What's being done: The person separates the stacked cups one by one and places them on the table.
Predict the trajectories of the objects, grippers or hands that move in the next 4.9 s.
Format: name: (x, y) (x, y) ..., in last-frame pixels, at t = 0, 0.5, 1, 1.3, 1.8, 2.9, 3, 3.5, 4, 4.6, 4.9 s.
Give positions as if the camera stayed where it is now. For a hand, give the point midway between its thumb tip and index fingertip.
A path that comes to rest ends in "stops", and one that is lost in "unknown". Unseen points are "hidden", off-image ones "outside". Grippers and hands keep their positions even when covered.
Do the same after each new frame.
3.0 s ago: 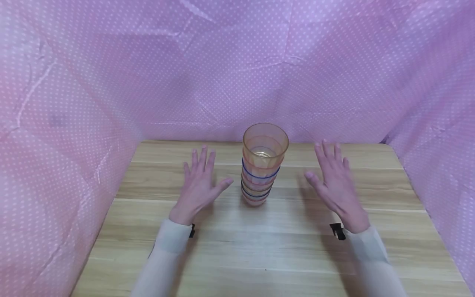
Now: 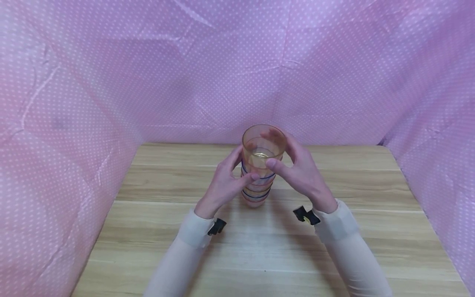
yellow transparent plastic cup: (263, 150) (263, 149) (263, 150) (263, 150) (264, 150) (270, 142) (271, 141) (290, 136) (308, 140) (316, 154) (312, 163)
right hand: (265, 143) (263, 145) (263, 148) (264, 147) (264, 146) (272, 139) (273, 137) (293, 135) (309, 140) (321, 155) (317, 165)

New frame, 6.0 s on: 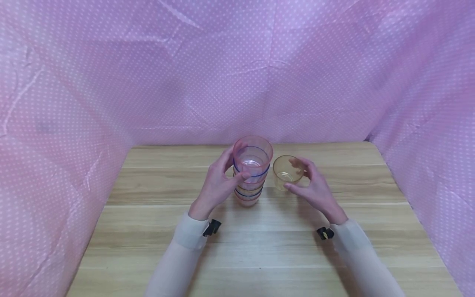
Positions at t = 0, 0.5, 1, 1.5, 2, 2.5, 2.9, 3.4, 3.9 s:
yellow transparent plastic cup: (288, 172) (287, 173) (286, 175) (286, 177) (286, 177) (283, 182) stops
right hand: (289, 173) (288, 174) (288, 175) (289, 176) (289, 177) (293, 173) (294, 165) (279, 157) (262, 150)

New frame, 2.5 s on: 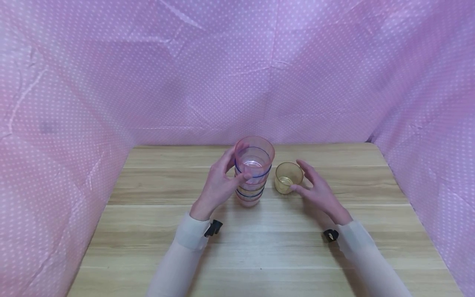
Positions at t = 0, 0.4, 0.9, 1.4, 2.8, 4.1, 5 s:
pink transparent plastic cup: (255, 157) (255, 157) (255, 157) (255, 157) (254, 156) (263, 150) (291, 148)
right hand: (294, 174) (296, 166) (281, 157) (263, 150) (256, 155) (267, 146) (296, 148)

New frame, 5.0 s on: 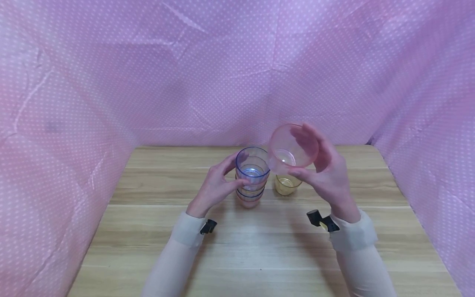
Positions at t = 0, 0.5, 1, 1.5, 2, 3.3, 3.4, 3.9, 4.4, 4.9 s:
pink transparent plastic cup: (291, 148) (304, 152) (314, 156) (322, 163) (327, 168) (322, 172) (322, 173) (320, 175) (317, 178) (316, 179)
right hand: (296, 148) (309, 152) (319, 155) (323, 162) (329, 167) (325, 170) (324, 170) (323, 173) (320, 176) (319, 177)

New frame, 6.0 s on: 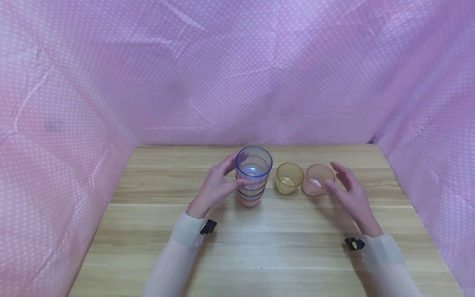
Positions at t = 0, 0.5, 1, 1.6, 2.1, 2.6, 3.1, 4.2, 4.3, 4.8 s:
right hand: (330, 173) (321, 175) (299, 165) (267, 160) (262, 162) (261, 162) (257, 164) stops

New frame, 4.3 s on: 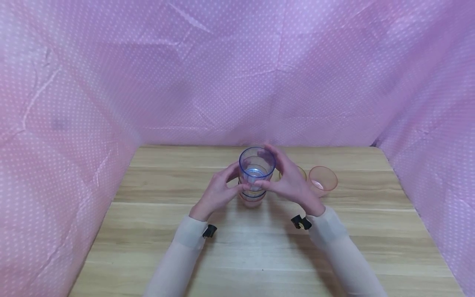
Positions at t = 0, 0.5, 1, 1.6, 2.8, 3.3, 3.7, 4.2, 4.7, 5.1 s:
blue transparent plastic cup: (256, 167) (256, 167) (257, 166) (257, 165) (258, 164) (259, 162) (261, 160) (263, 158) (267, 155) (276, 154)
right hand: (259, 164) (257, 166) (257, 164) (258, 164) (259, 163) (260, 161) (262, 159) (265, 157) (269, 155) (279, 153)

